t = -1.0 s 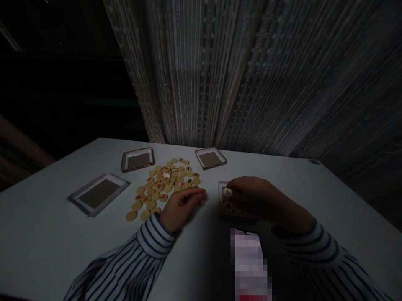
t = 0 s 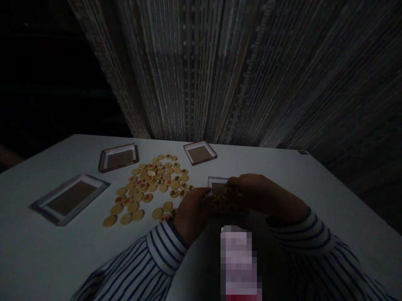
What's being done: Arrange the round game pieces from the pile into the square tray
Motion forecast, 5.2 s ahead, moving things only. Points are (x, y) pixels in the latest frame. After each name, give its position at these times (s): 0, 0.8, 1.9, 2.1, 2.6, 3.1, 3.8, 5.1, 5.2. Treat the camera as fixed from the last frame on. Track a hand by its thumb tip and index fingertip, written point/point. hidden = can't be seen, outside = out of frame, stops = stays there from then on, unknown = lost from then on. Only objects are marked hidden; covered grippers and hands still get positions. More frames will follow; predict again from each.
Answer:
round wooden game piece with dark character: (229, 190) (229, 195) (229, 196) (229, 196) (229, 197) (229, 197) (229, 197) (229, 200) (229, 200)
right hand: (234, 194)/(230, 189) (235, 196)/(232, 197) (235, 196)/(232, 198) (234, 196)/(231, 198) (235, 197)/(233, 200) (235, 197)/(233, 199) (231, 196)/(227, 198) (232, 171)/(228, 170) (231, 171)/(227, 170)

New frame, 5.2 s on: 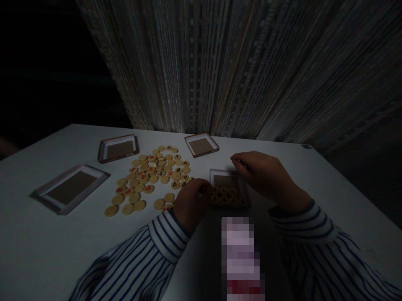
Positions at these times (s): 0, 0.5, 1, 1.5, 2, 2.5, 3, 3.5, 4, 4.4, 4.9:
left hand: (208, 188)/(210, 189) (207, 184)/(209, 185) (216, 197)/(219, 195) (228, 216)/(230, 214) (233, 225)/(240, 218) (232, 222)/(237, 217) (226, 215)/(229, 209) (212, 210)/(218, 202) (188, 212)/(193, 206) (137, 178)/(144, 171) (125, 162)/(131, 159)
right hand: (236, 163)/(231, 161) (238, 168)/(232, 163) (242, 195)/(235, 188) (241, 197)/(234, 191) (244, 195)/(238, 187) (242, 197)/(236, 189) (242, 196)/(235, 188) (240, 196)/(233, 189) (237, 194)/(233, 188) (230, 196)/(226, 190) (213, 189)/(209, 185)

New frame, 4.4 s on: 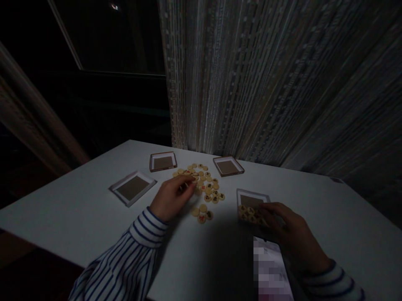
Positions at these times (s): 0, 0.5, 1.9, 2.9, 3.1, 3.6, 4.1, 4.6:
round wooden game piece with dark character: hidden hidden hidden (214, 179) (214, 178) (214, 175) (215, 175) (222, 176)
left hand: (195, 185)/(196, 181) (181, 173)/(182, 171) (194, 184)/(198, 180) (194, 185)/(199, 181) (193, 185)/(197, 179) (192, 182)/(195, 176) stops
right hand: (263, 213)/(258, 208) (248, 204)/(243, 200) (219, 180)/(217, 178) (212, 180)/(215, 181) (213, 180)/(215, 181) (214, 177)/(213, 176) (215, 178)/(212, 172) (222, 180)/(218, 174)

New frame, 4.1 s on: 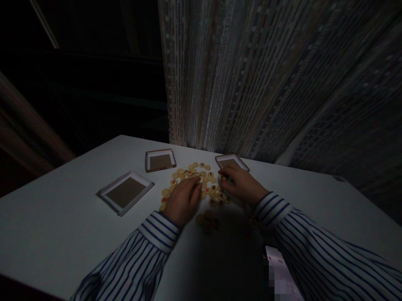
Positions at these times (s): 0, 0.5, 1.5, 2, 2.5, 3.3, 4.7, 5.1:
round wooden game piece with dark character: (222, 177) (232, 180) (259, 198) (271, 210) (275, 216) hidden hidden hidden
round wooden game piece with dark character: (200, 181) (200, 180) (233, 204) (235, 207) (263, 225) hidden hidden hidden
left hand: (199, 187)/(201, 180) (197, 186)/(198, 179) (230, 217)/(232, 209) (241, 217)/(242, 209) (268, 221)/(270, 221) (276, 216)/(273, 220) (268, 214)/(267, 212) (272, 218)/(274, 217)
right hand: (222, 181)/(218, 174) (232, 185)/(227, 177) (260, 205)/(253, 195) (272, 217)/(266, 206) (279, 225)/(272, 214) (281, 228)/(273, 219) (282, 232)/(275, 218) (278, 230)/(271, 220)

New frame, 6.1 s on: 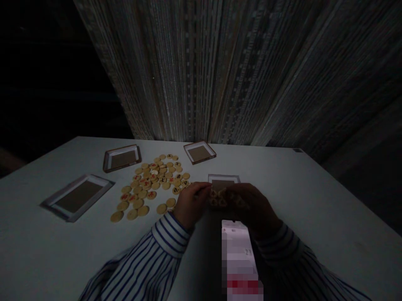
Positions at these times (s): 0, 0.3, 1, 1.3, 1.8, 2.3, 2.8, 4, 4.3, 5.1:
round wooden game piece with dark character: hidden (238, 184) (238, 187) (237, 188) (237, 191) (237, 192) stops
left hand: (209, 189)/(212, 187) (208, 190)/(212, 188) (208, 191)/(211, 188) (208, 192)/(213, 189) (210, 194)/(214, 190) (213, 197)/(215, 189) stops
right hand: (231, 198)/(227, 191) (240, 191)/(239, 181) (242, 193)/(237, 186) (241, 193)/(236, 187) (241, 194)/(236, 190) (241, 196)/(236, 191) (241, 198)/(236, 193) (241, 195)/(237, 197) (241, 195)/(235, 196) (237, 194)/(232, 193)

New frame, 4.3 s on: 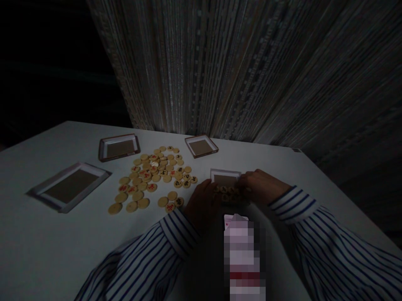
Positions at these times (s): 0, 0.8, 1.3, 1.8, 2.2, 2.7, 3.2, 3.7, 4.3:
left hand: (218, 193)/(219, 186) (218, 194)/(219, 185) (213, 188)/(215, 180) (209, 186)/(211, 187) (214, 189)/(216, 190) (212, 188)/(215, 188) (128, 147)/(135, 144) (124, 155)/(130, 149) (123, 158)/(130, 151)
right hand: (244, 191)/(238, 192) (241, 190)/(235, 189) (249, 183)/(242, 180) (249, 183)/(244, 181) (250, 181)/(245, 180) (242, 178)/(237, 175) (208, 169)/(206, 171) (182, 165)/(182, 168) (153, 158)/(154, 157)

